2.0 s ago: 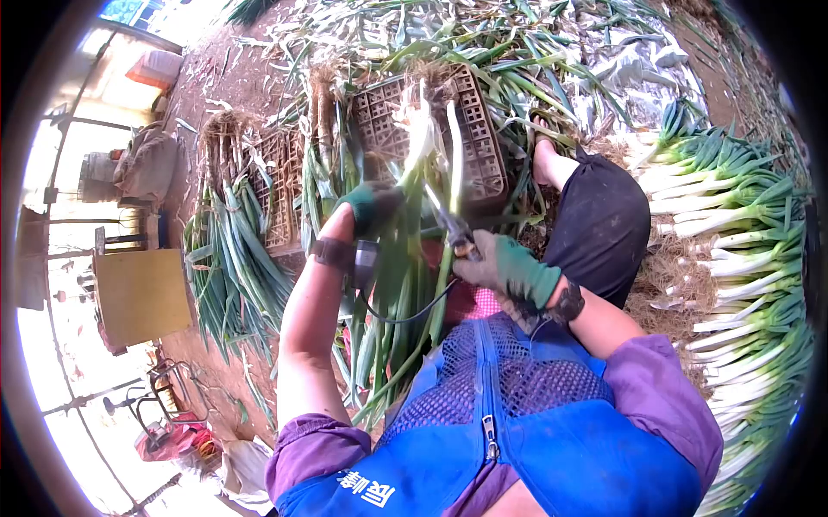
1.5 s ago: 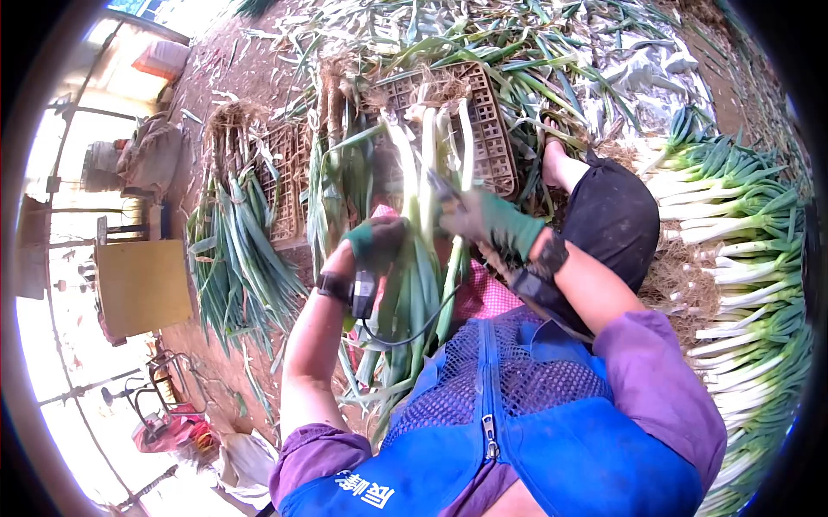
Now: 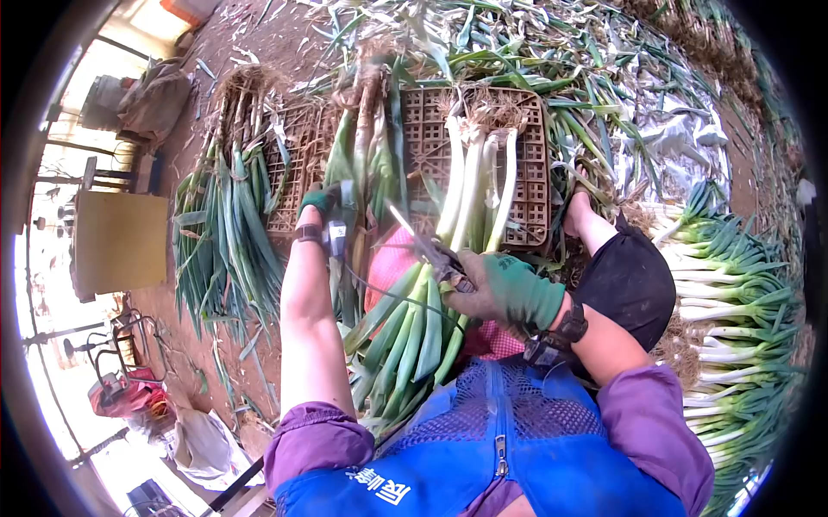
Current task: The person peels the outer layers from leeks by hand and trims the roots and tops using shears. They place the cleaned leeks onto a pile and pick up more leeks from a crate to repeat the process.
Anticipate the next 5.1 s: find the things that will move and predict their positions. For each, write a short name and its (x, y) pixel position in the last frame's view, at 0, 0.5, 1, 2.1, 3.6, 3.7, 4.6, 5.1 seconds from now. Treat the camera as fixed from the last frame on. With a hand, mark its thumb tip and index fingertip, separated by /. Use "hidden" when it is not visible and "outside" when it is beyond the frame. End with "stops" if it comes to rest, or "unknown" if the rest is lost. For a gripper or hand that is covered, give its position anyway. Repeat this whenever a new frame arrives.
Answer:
air gun tool with hose: (437, 258) (498, 252) (523, 251) (467, 268) (475, 225) (469, 220) (471, 189) (477, 187)
leeks with green tops: (339, 194) (341, 195) (402, 226) (427, 239) (451, 262) (452, 262) (448, 260) (466, 265)
left hand: (337, 183)/(322, 186) (339, 194)/(338, 194) (396, 209)/(400, 211) (411, 203)/(409, 201) (434, 250)/(454, 236) (437, 255)/(451, 243) (450, 245)/(449, 242) (449, 258)/(464, 247)
right hand: (456, 285)/(466, 262) (498, 290)/(507, 270) (513, 281)/(515, 275) (471, 296)/(491, 282) (474, 256)/(484, 248) (471, 249)/(475, 245) (466, 217)/(473, 219) (474, 206)/(482, 216)

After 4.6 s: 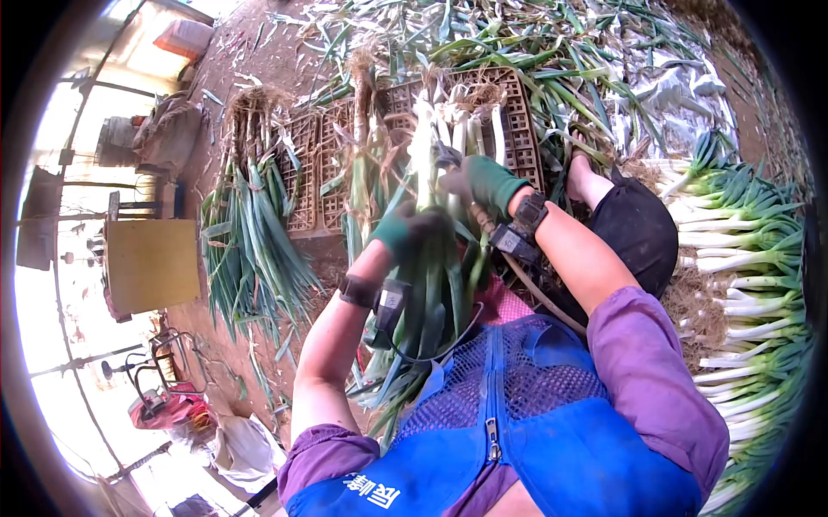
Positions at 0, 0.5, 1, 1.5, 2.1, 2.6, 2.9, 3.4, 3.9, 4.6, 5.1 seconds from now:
air gun tool with hose: (449, 159) (454, 157) (446, 149) (459, 167) (498, 215) (481, 204) (479, 211) (467, 207) (458, 166) (456, 125) (464, 176)
leek with brown skin: (361, 181) (361, 181) (361, 181) (361, 181) (335, 184) (415, 196) (417, 197) (410, 186) (403, 198) (406, 191) (397, 194)
left hand: (435, 211)/(438, 210) (432, 220)/(447, 209) (425, 239)/(445, 217) (400, 186)/(397, 193) (348, 192)/(343, 185) (408, 195)/(403, 193) (413, 201)/(395, 197) (417, 190)/(406, 181) (415, 205)/(400, 199) (413, 203)/(407, 196) (404, 213)/(416, 200)
right hand: (446, 183)/(458, 187) (452, 173)/(466, 183) (448, 164)/(469, 172) (457, 179)/(478, 186) (499, 239)/(504, 224) (476, 236)/(484, 231) (475, 244)/(485, 238) (466, 227)/(482, 223) (454, 183)/(469, 192) (447, 139)/(459, 161) (461, 199)/(468, 211)

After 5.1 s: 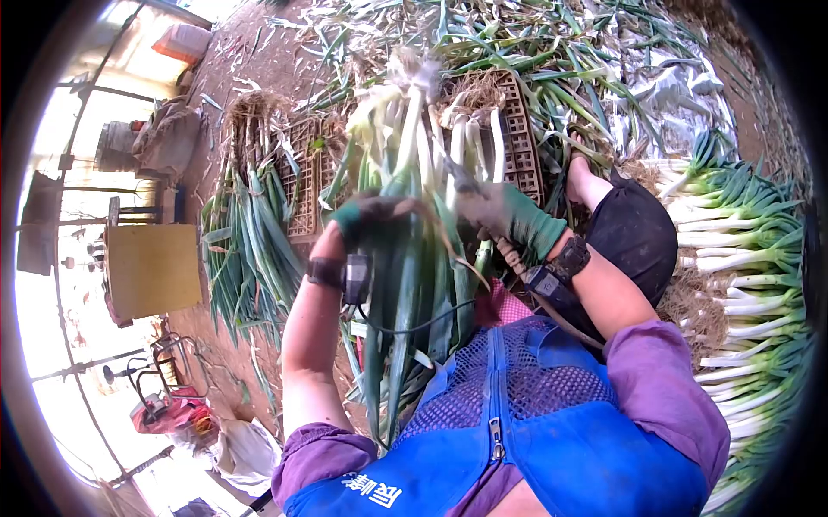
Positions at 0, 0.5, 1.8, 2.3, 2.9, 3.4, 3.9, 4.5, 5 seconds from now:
air gun tool with hose: (463, 181) (451, 133) (475, 178) (469, 206) (444, 213) (436, 218) (413, 216) (402, 185) (416, 185)
leek with brown skin: (396, 200) (426, 201) (427, 213) (427, 213) (427, 213) (427, 213) (427, 213) hidden hidden
thick white leek: hidden (364, 190) (335, 204) (400, 210) (397, 210) (395, 209) (371, 217) (381, 214) (391, 201)
left hand: (403, 218)/(416, 205) (438, 208)/(434, 204) (348, 210)/(352, 208) (396, 190)/(398, 195) (384, 223)/(397, 213) (392, 202)/(402, 206) (364, 196)/(388, 197) (366, 198)/(395, 204) (405, 199)/(385, 194)
right hand: (460, 205)/(467, 216) (446, 155)/(462, 160) (471, 209)/(476, 213) (470, 239)/(480, 240) (454, 237)/(471, 241) (450, 242)/(473, 243) (424, 240)/(448, 246) (417, 204)/(435, 212) (426, 207)/(445, 214)

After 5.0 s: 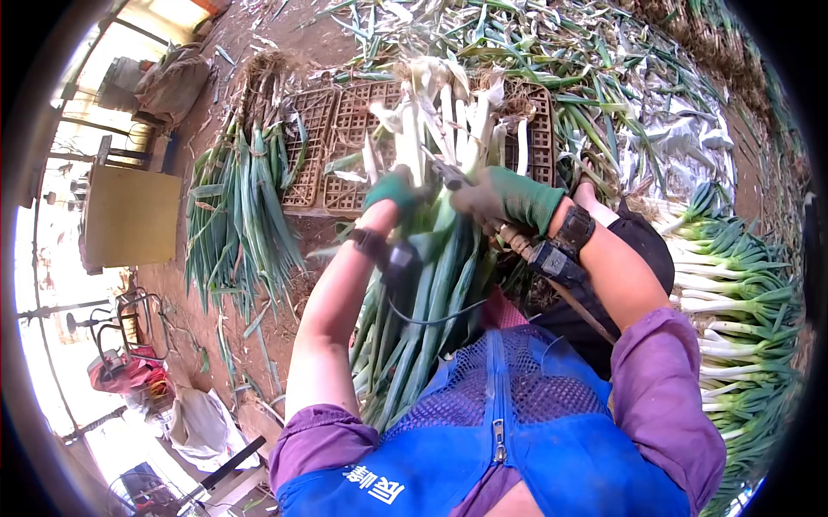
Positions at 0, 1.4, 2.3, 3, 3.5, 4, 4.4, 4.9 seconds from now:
air gun tool with hose: (452, 176) (441, 147) hidden hidden hidden hidden hidden hidden
thick white leek: (411, 187) (361, 190) (444, 287) (394, 242) (308, 229) (410, 218) (402, 244) (432, 333)
leek with loose skin: hidden (449, 197) (449, 197) (449, 197) (453, 183) (464, 206) (439, 235) (457, 327)
strip of leek skin: hidden hidden hidden hidden hidden outside (582, 70) (636, 169)
left hand: (426, 188)/(404, 178) (375, 199)/(382, 192) (459, 313)/(447, 287) (426, 221)/(420, 218) (338, 204)/(334, 212) (440, 205)/(438, 193) (453, 246)/(450, 227) (467, 378)/(478, 296)
right hand: (460, 199)/(473, 211) (448, 173)/(457, 180) (466, 182)/(441, 176) (483, 179)/(474, 190) (452, 179)/(455, 175) (482, 176)/(453, 173) (479, 219)/(453, 193) (642, 107)/(592, 69)

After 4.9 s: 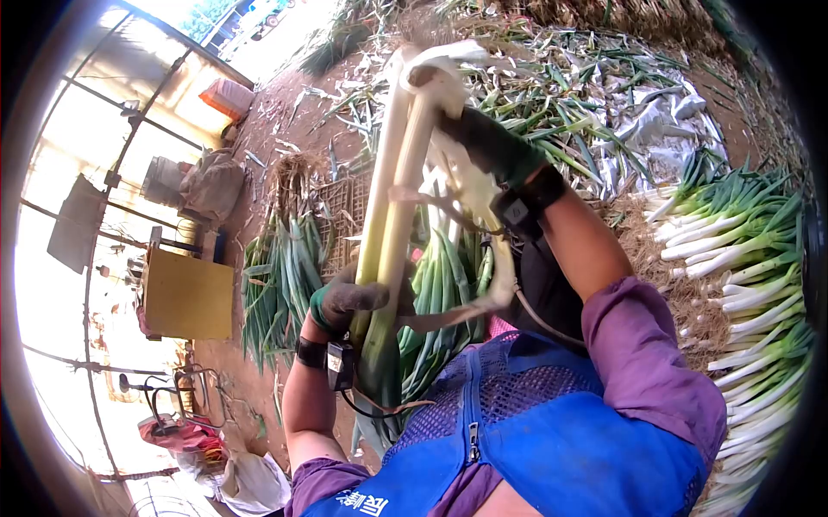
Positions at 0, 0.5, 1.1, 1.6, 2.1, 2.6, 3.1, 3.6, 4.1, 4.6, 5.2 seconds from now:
thick white leek: (366, 278) (383, 313) (393, 306) (394, 270) (348, 239) (343, 235) (381, 233) (328, 243) (159, 238) (290, 211) (625, 26)
leek with loose skin: (389, 282) (396, 315) (406, 310) (404, 275) (360, 244) (354, 239) (394, 239) (338, 247) (166, 251) (298, 217) (622, 34)
strip of leek skin: (463, 155) (586, 147) (543, 144) (446, 213) (489, 180) (483, 210) (431, 208) (600, 148) (659, 305) hidden hidden
left hand: (380, 294)/(405, 266) (389, 329)/(398, 318) (399, 324)/(406, 311) (404, 270)/(411, 261) (349, 227)/(366, 222) (338, 229)/(355, 222) (364, 250)/(385, 230) (323, 236)/(333, 228) (152, 224)/(151, 224) (293, 225)/(281, 204) (658, 164)/(710, 146)
right hand: (427, 124)/(416, 118) (574, 57)/(574, 61) (543, 78)/(544, 79) (460, 207)/(441, 200) (473, 162)/(451, 151) (453, 209)/(447, 201) (420, 200)/(415, 211) (607, 159)/(597, 148) (652, 258)/(658, 256) (404, 107)/(379, 51) (705, 235)/(712, 220)

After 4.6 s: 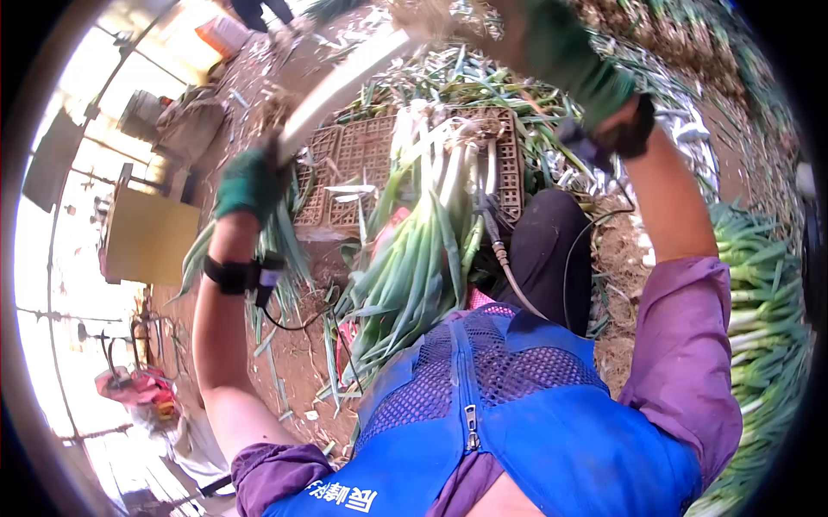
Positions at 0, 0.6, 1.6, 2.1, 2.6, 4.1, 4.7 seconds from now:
thick white leek: (278, 149) (663, 46) (669, 233) (669, 233) (669, 233) hidden hidden
leek with loose skin: (287, 155) (652, 46) (673, 247) (673, 247) (673, 247) hidden hidden
slender white leek: hidden hidden (435, 175) (435, 175) (435, 175) (403, 220) (391, 202)
white leek with green top: hidden hidden (448, 193) (448, 193) (448, 193) (428, 227) (418, 206)
left hand: (287, 159)/(277, 134) (694, 177)/(741, 178) (448, 210)/(431, 184) (455, 213)/(438, 187) (450, 213)/(438, 183) (417, 225)/(423, 219) (401, 200)/(405, 186)
right hand: (460, 49)/outside (708, 251)/(715, 239) (648, 300)/(650, 295) (608, 251)/(614, 254) (617, 226)/(615, 230) (445, 210)/(433, 219) (418, 180)/(409, 177)

